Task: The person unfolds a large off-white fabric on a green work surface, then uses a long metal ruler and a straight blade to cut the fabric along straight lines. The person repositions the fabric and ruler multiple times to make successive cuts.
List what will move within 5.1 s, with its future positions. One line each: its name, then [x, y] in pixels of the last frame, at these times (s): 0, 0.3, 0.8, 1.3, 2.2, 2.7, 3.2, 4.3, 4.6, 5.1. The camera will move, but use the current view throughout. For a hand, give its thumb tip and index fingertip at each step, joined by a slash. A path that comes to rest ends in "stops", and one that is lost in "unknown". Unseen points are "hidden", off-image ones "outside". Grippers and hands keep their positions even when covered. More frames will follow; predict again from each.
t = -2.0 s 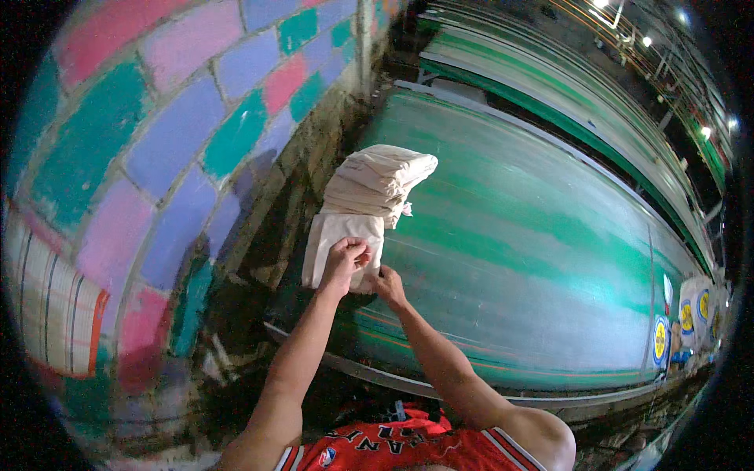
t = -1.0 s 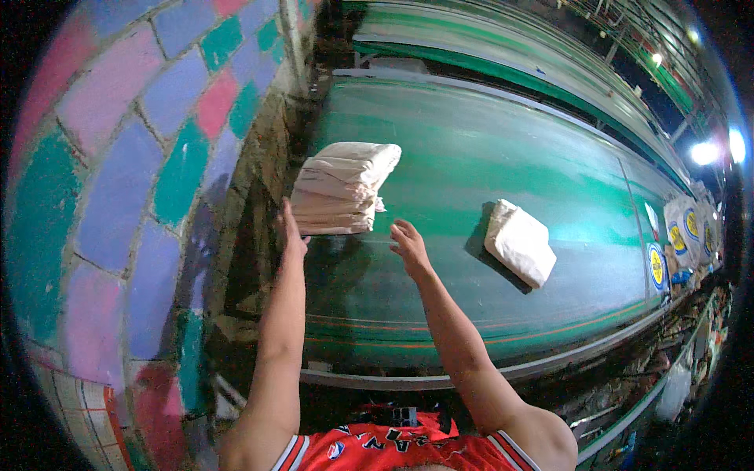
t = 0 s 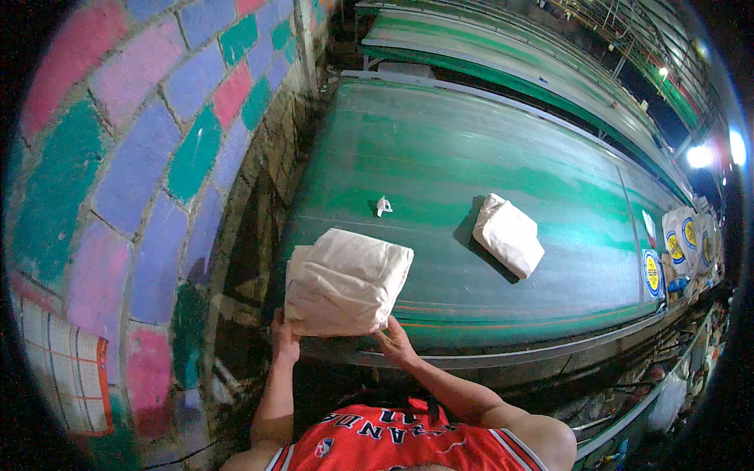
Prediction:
off-white fabric sheet: [508, 235] [508, 235] [508, 235] [511, 232] [525, 224] [523, 229] [559, 224] [595, 255] [569, 284] [587, 285]
left hand: [293, 318]/[291, 312] [293, 323]/[279, 309] [476, 324]/[482, 314] [517, 271]/[510, 241] [515, 250]/[509, 238] [513, 249]/[508, 244] [554, 236]/[545, 228] [592, 234]/[580, 217] [485, 293]/[472, 294] [531, 267]/[533, 269]
right hand: [375, 329]/[375, 316] [389, 339]/[382, 332] [523, 349]/[515, 347] [555, 361]/[548, 360] [571, 247]/[572, 245] [563, 246]/[563, 245] [567, 286]/[564, 270] [605, 274]/[597, 272] [609, 281]/[609, 284] [615, 272]/[612, 274]

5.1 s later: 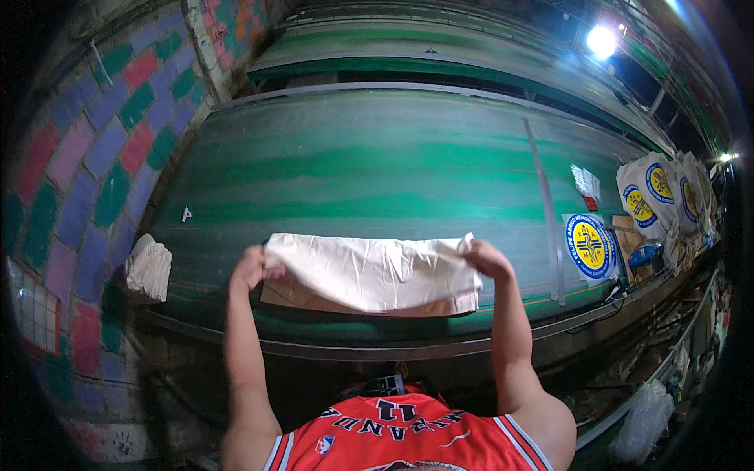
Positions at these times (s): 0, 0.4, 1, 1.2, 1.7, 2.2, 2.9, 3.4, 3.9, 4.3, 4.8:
off-white fabric sheet: [371, 274] [372, 246] [371, 248] [371, 249] [374, 258] [379, 263] [398, 238] [387, 293] [378, 277] [404, 268] [390, 257]
left hand: [268, 252]/[277, 255] [312, 231]/[313, 216] [322, 251]/[325, 244] [311, 246]/[317, 239] [252, 259]/[254, 247] [300, 275]/[287, 259] [225, 295]/[225, 285] [274, 290]/[269, 272] [283, 303]/[287, 283] [361, 289]/[366, 287] [203, 258]/[195, 257]
right hand: [458, 255]/[459, 257] [439, 236]/[443, 232] [439, 284]/[438, 277] [427, 288]/[432, 278] [448, 236]/[444, 236] [426, 256]/[424, 261] [552, 194]/[551, 185] [484, 237]/[493, 226] [466, 202]/[481, 177] [360, 281]/[366, 288] [553, 213]/[553, 208]

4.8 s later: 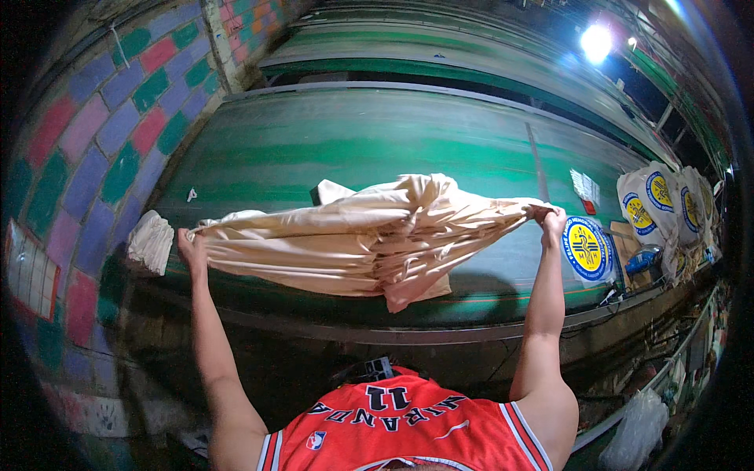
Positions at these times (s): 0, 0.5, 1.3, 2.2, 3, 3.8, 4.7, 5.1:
off-white fabric sheet: [383, 239] [381, 261] [381, 221] [371, 250] [382, 262] [378, 264] [353, 215] [368, 231]
left hand: [204, 232]/[197, 230] [357, 271]/[339, 241] [219, 236]/[214, 232] [187, 288]/[180, 281] [234, 292]/[232, 287] [321, 246]/[319, 240] [278, 123]/[269, 106] [344, 291]/[350, 265]
right hand: [547, 209]/[548, 205] [435, 250]/[450, 223] [552, 234]/[559, 226] [541, 282]/[553, 280] [533, 285]/[537, 285] [430, 250]/[431, 246] [418, 129]/[429, 97] [423, 268]/[421, 261]

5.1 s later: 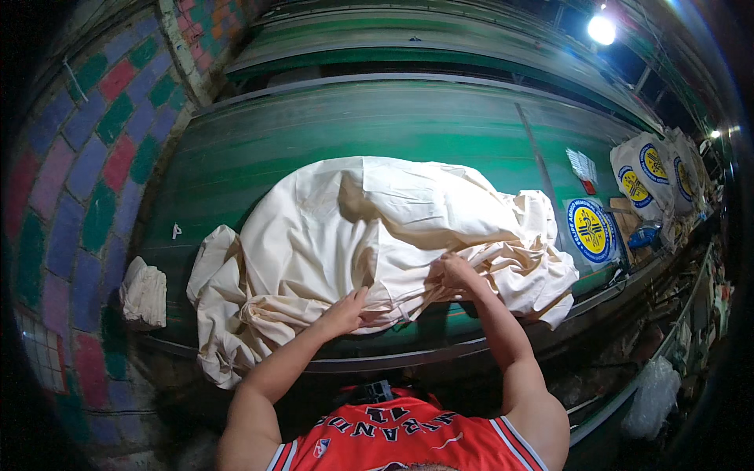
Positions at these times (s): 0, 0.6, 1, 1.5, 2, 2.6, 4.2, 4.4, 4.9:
off-white fabric sheet: [377, 247] [391, 265] [395, 263] [392, 265] [398, 269] [404, 268] [404, 268] [389, 269] [376, 269]
short metal ruler: hidden hidden hidden hidden hidden [564, 235] [451, 259] [438, 270] [401, 267]
left hand: [364, 318]/[366, 288] [381, 337]/[376, 324] [380, 308]/[378, 279] [389, 306]/[382, 300] [430, 304]/[427, 299] [509, 297]/[508, 290] [370, 280]/[366, 274] [349, 283]/[343, 275] [297, 270]/[287, 260]
right hand: [439, 278]/[436, 271] [473, 315]/[468, 307] [459, 322]/[457, 315] [458, 324]/[459, 323] [499, 312]/[498, 309] [569, 267]/[570, 264] [485, 318]/[481, 315] [455, 310]/[451, 307] [416, 321]/[415, 309]

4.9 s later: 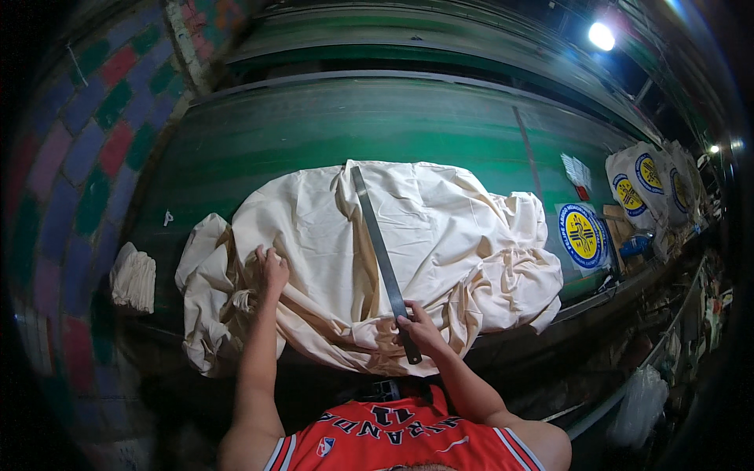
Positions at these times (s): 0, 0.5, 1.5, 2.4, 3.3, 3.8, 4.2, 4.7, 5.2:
short metal ruler: [385, 261] [384, 265] [550, 235] [551, 215] [554, 208] stops
long metal ruler: [534, 172] [534, 172] [534, 172] [534, 172] [538, 198] [502, 209] [485, 241] [458, 269] [417, 296]
left hand: [283, 261]/[274, 251] [287, 257]/[286, 258] [420, 268]/[420, 262] [524, 283]/[525, 280] [507, 283]/[507, 279] [470, 287]/[469, 283] [404, 298]/[404, 294] [376, 297]/[378, 295] [359, 294]/[358, 290]
right hand: [399, 317]/[399, 305] [399, 326]/[397, 327] [542, 303]/[545, 299] [536, 256]/[543, 254] [550, 222]/[545, 220] [510, 219]/[507, 216] [493, 226]/[490, 230] [461, 286]/[458, 282] [440, 356]/[439, 359]

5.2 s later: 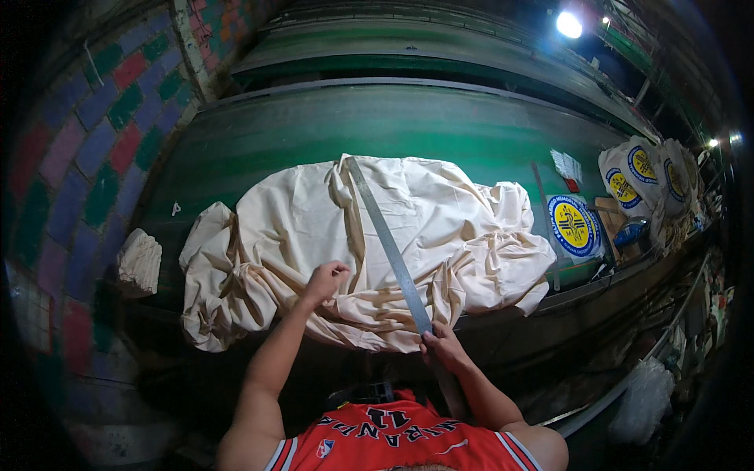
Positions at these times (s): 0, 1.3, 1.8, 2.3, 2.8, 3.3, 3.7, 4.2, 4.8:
off-white fabric sheet: [365, 250] [386, 264] [379, 258] [382, 263] [373, 256] [373, 258] [370, 258] [367, 246] [358, 254]
long metal ruler: [403, 277] [365, 251] [373, 255] [374, 260] [392, 265] [403, 277] [413, 287] [423, 304] [429, 325]
left hand: [346, 273]/[347, 270] [346, 176]/[347, 174] [341, 170]/[345, 167] [347, 159]/[343, 154] [358, 155]/[353, 147] [386, 220]/[385, 212] [416, 225]/[432, 212] [408, 287]/[420, 272] [413, 336]/[439, 310]
right hand: [424, 332]/[423, 336] [395, 369]/[394, 374] [404, 369]/[403, 373] [403, 369]/[401, 374] [404, 336]/[402, 345] [411, 327]/[407, 339] [414, 324]/[412, 335] [420, 320]/[418, 329] [425, 319]/[422, 327]

